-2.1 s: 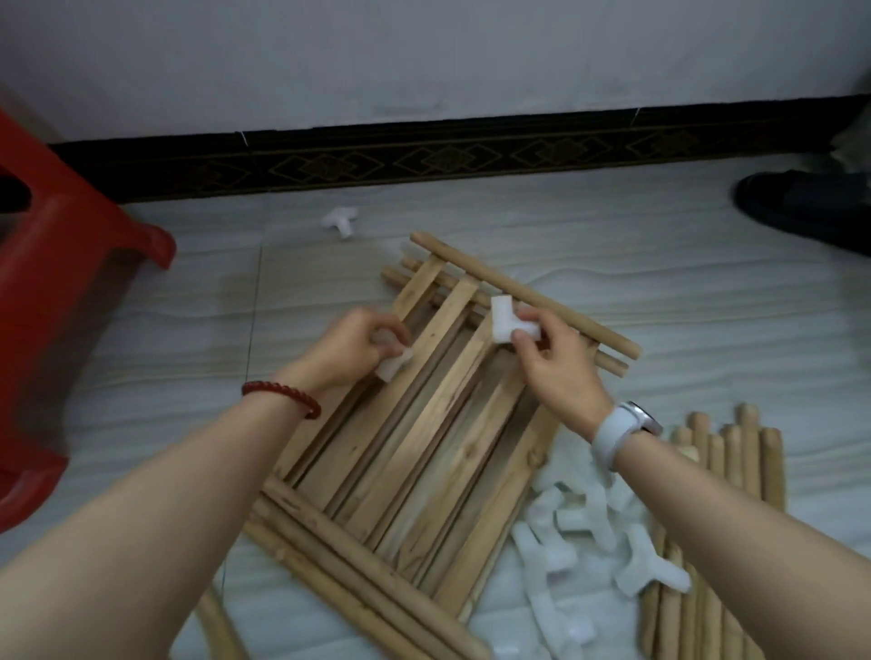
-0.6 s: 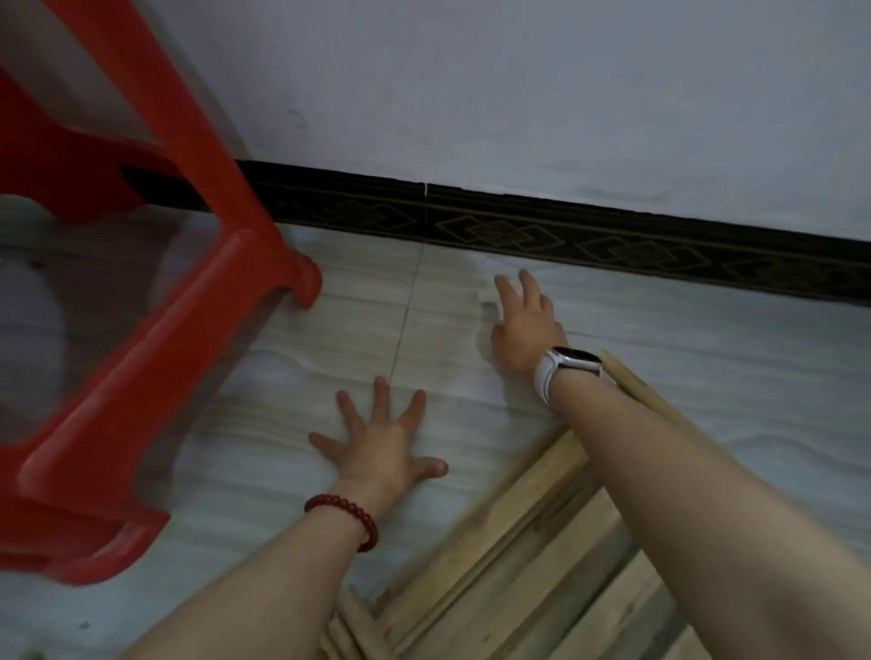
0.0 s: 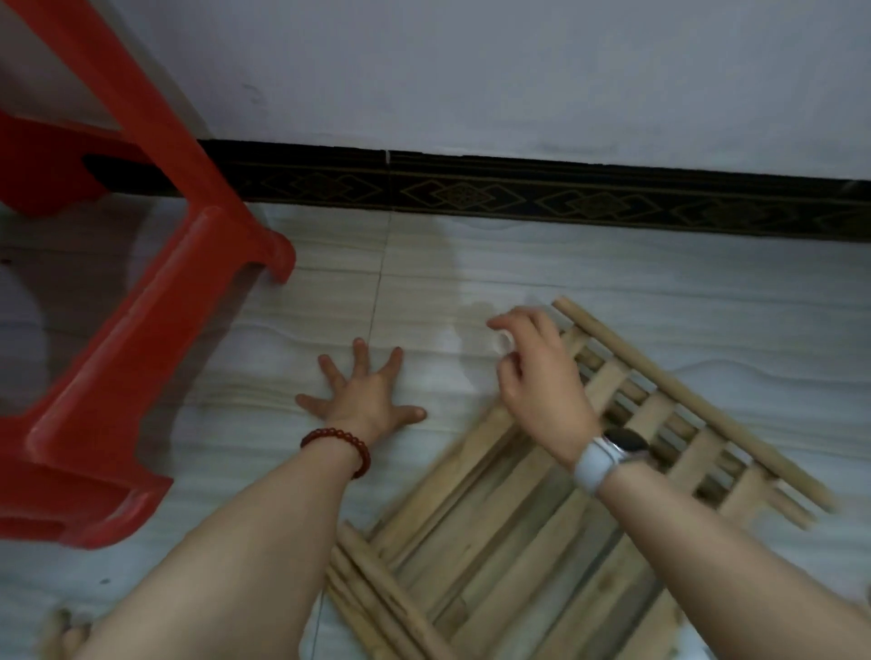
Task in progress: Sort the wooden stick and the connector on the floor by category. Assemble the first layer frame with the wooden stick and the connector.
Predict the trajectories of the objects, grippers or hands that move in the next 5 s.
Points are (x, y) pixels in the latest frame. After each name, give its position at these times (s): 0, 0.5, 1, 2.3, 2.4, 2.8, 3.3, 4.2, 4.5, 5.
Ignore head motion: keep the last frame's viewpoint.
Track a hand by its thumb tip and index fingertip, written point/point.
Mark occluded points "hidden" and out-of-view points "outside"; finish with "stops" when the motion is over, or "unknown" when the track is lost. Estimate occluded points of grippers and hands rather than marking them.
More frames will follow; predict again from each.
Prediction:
slatted wooden panel: (572, 524) (572, 524) (563, 498) outside outside outside outside outside outside outside
left hand: (425, 408)/(398, 345) (568, 585)/(559, 547) (649, 621)/(583, 549) outside outside outside outside outside outside outside
right hand: (511, 354)/(491, 320) outside/(786, 636) (702, 594)/(710, 556) outside outside outside outside outside outside unknown

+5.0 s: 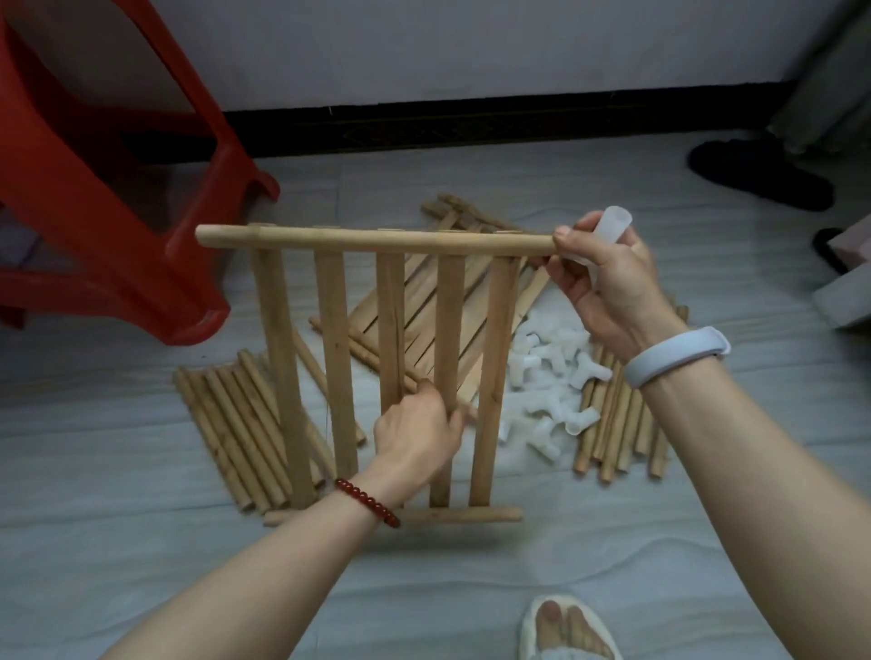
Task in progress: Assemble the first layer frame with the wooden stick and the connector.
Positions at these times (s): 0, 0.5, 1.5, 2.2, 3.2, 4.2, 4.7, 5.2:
slatted wooden panel: (391, 367) (421, 457) (425, 493) (454, 485) (482, 573) (470, 536) stops
white three-way connector: (603, 234) (670, 325) (636, 358) (445, 236) (322, 424) (339, 397) (351, 399) (360, 396)
white three-way connector: hidden hidden hidden hidden (592, 372) (592, 372) (592, 372) (570, 357)
left hand: (462, 398)/(435, 393) (516, 397)/(490, 429) (547, 374)/(511, 366) (423, 352)/(430, 375) (344, 400)/(346, 408) (358, 386)/(360, 386) (350, 387)/(352, 383) (355, 393)/(353, 380)
right hand: (551, 230)/(581, 225) (604, 318)/(637, 314) (668, 291)/(610, 346) (486, 358)/(483, 316) (407, 452)/(416, 462) (493, 407)/(499, 401) (502, 433)/(514, 426) (551, 353)/(558, 342)

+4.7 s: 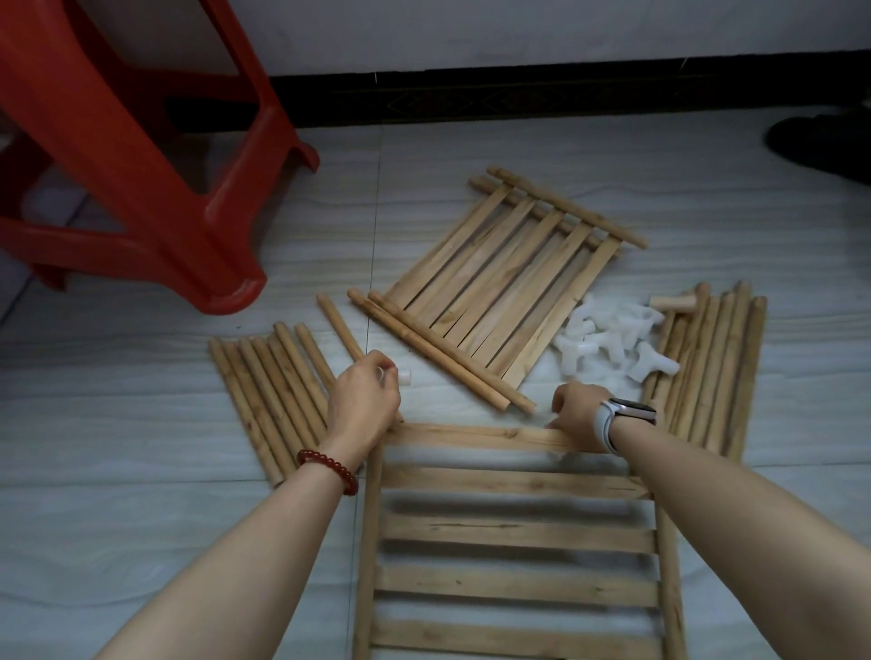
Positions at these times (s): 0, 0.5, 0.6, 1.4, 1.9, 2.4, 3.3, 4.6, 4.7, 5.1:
white three-way connector: (651, 362) (627, 344) (643, 348) (644, 371) (647, 383) (644, 388) (654, 385) (653, 384) (656, 383) (646, 372)
left hand: (389, 364)/(390, 360) (394, 370)/(391, 357) (408, 377)/(402, 360) (567, 426)/(566, 424) (569, 424)/(566, 422) (561, 430)/(558, 437) (374, 361)/(399, 367) (389, 381)/(375, 360) (389, 388)/(387, 381) (383, 428)/(372, 415)
right hand: (547, 423)/(559, 416) (612, 336)/(618, 326) (640, 338)/(643, 325) (653, 369)/(635, 352) (649, 382)/(636, 364) (664, 394)/(649, 371) (649, 383)/(645, 372) (578, 383)/(576, 386) (581, 379)/(576, 387) (577, 367)/(564, 354)

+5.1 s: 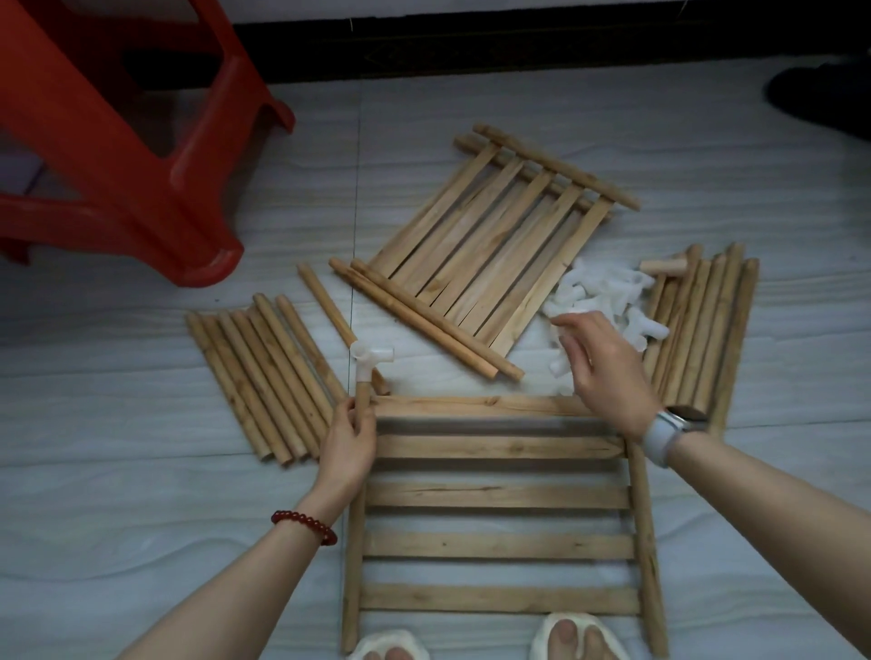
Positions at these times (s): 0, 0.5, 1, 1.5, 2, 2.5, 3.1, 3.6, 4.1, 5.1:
slatted wooden panel: (498, 497) (498, 447) (511, 382) (514, 358) (506, 351) (534, 337) (550, 330) (560, 327) (557, 334) (599, 310)
white three-way connector: (366, 357) (379, 293) (360, 293) (339, 304) (322, 248) (324, 249) (338, 280) (339, 300) (337, 254) (360, 265)
white three-way connector: (636, 339) (624, 325) (577, 246) (537, 225) (547, 236) (538, 228) (551, 228) (552, 228) (556, 223) (589, 205)
white three-way connector: (563, 336) (541, 501) (556, 485) (573, 467) (595, 445) (653, 487) (657, 549) (674, 529) (649, 546) (706, 465)
left hand: (368, 402)/(357, 390) (365, 335)/(380, 341) (359, 325)/(368, 333) (389, 367)/(378, 360) (417, 399)/(413, 391) (465, 390)/(485, 377) (487, 392)/(491, 373) (486, 387)/(498, 376) (494, 391)/(486, 381) (561, 407)/(559, 395)
right hand: (565, 336)/(551, 322) (499, 453)/(494, 420) (480, 498)/(476, 393) (539, 442)/(506, 387) (576, 396)/(573, 407) (605, 447)/(606, 474) (704, 512)/(674, 516) (726, 513)/(680, 489) (610, 533)/(644, 525) (708, 426)/(696, 444)

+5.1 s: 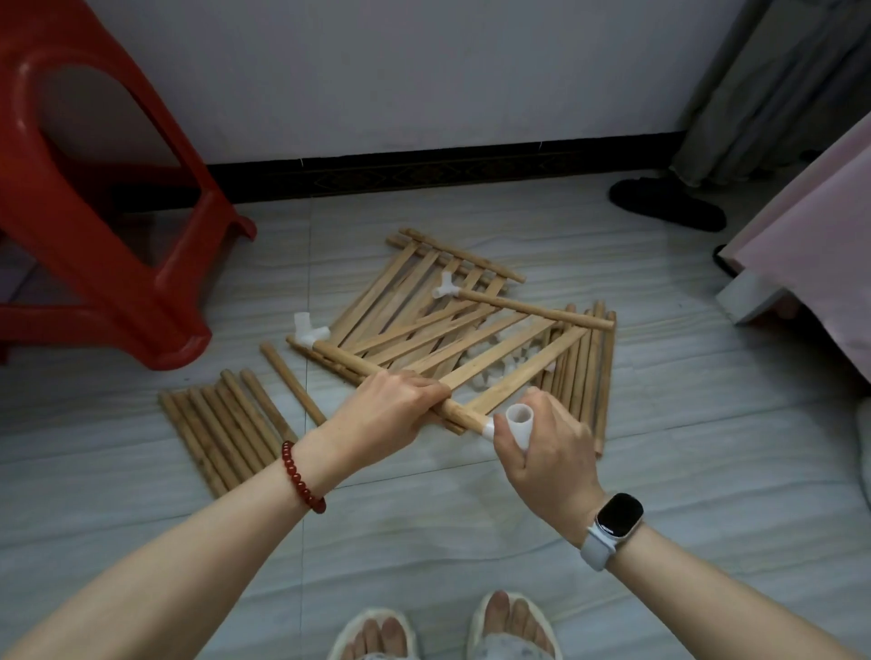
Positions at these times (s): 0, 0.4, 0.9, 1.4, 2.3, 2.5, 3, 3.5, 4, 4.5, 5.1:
slatted wooden panel: (463, 347) (474, 325) (422, 333) (435, 457) (405, 487) (402, 463) (386, 457) (370, 392) (367, 402) (377, 409) (375, 408)
white three-way connector: (309, 331) (351, 395) hidden hidden hidden hidden hidden hidden hidden hidden hidden
white three-way connector: (446, 286) (450, 279) (414, 303) hidden hidden hidden hidden hidden hidden hidden hidden
white three-way connector: (513, 425) (438, 410) (321, 409) (246, 503) (217, 498) (203, 483) (167, 441) (129, 371) (137, 387) (152, 385) (157, 381)
white three-way connector: hidden hidden hidden hidden hidden hidden hidden hidden (525, 390) (581, 294) (554, 297)
left hand: (447, 412)/(446, 405) (418, 426)/(428, 415) (311, 429)/(329, 408) (233, 398)/(253, 411) (213, 398)/(234, 419) (202, 367)/(218, 391) (378, 402)/(382, 378) (372, 358)/(383, 343) (386, 371)/(388, 360) (439, 354)/(441, 357) (443, 358)/(443, 358)
right hand: (500, 397)/(516, 418) (418, 413)/(428, 388) (414, 352)/(400, 367) (423, 510)/(375, 495) (353, 494)/(385, 484) (349, 467)/(378, 454) (453, 413)/(455, 392) (573, 414)/(560, 388) (530, 395)/(527, 384) (569, 281)/(578, 285) (515, 291)/(512, 237)

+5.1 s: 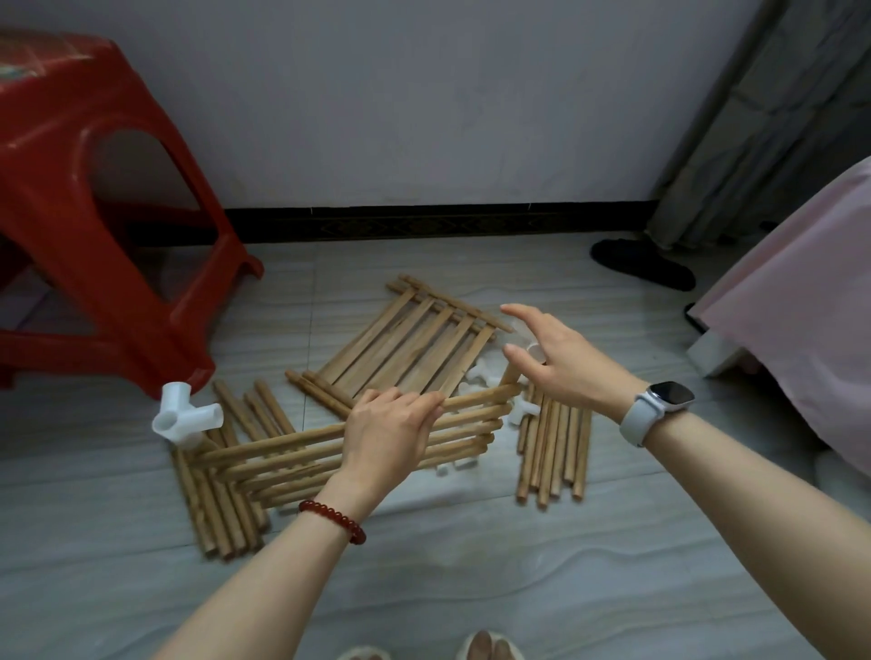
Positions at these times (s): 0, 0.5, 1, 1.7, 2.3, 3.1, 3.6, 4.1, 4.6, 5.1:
slatted wooden panel: (374, 446) (369, 456) (364, 459) (383, 399) (385, 402) (358, 440) (381, 518) (371, 544) (370, 538) (368, 553)
white three-way connector: (184, 416) (182, 423) (180, 430) (213, 346) (218, 359) (228, 426) (234, 472) (227, 489) (227, 486) (218, 496)
white three-way connector: (535, 354) (511, 357) (506, 370) (504, 294) (502, 307) (519, 343) (568, 414) (567, 441) (564, 437) (569, 461)
round wooden stick: (584, 438) (584, 438) (584, 438) (588, 419) (598, 397) (362, 269) (404, 425) (436, 483) (432, 485) (408, 487)
left hand: (437, 404)/(436, 403) (438, 419)/(440, 414) (434, 424)/(437, 422) (428, 352)/(440, 334) (411, 383)/(438, 342) (249, 351)/(241, 331) (214, 403)/(229, 428) (193, 410)/(224, 441) (186, 416)/(225, 442) (197, 428)/(215, 460)
right hand: (502, 348)/(500, 300) (503, 360)/(515, 332) (508, 376)/(512, 349) (584, 466)/(594, 469) (570, 449)/(566, 442) (395, 336)/(389, 315) (389, 433)/(378, 396) (335, 487)/(325, 455) (338, 502)/(335, 477) (280, 496)/(295, 476)

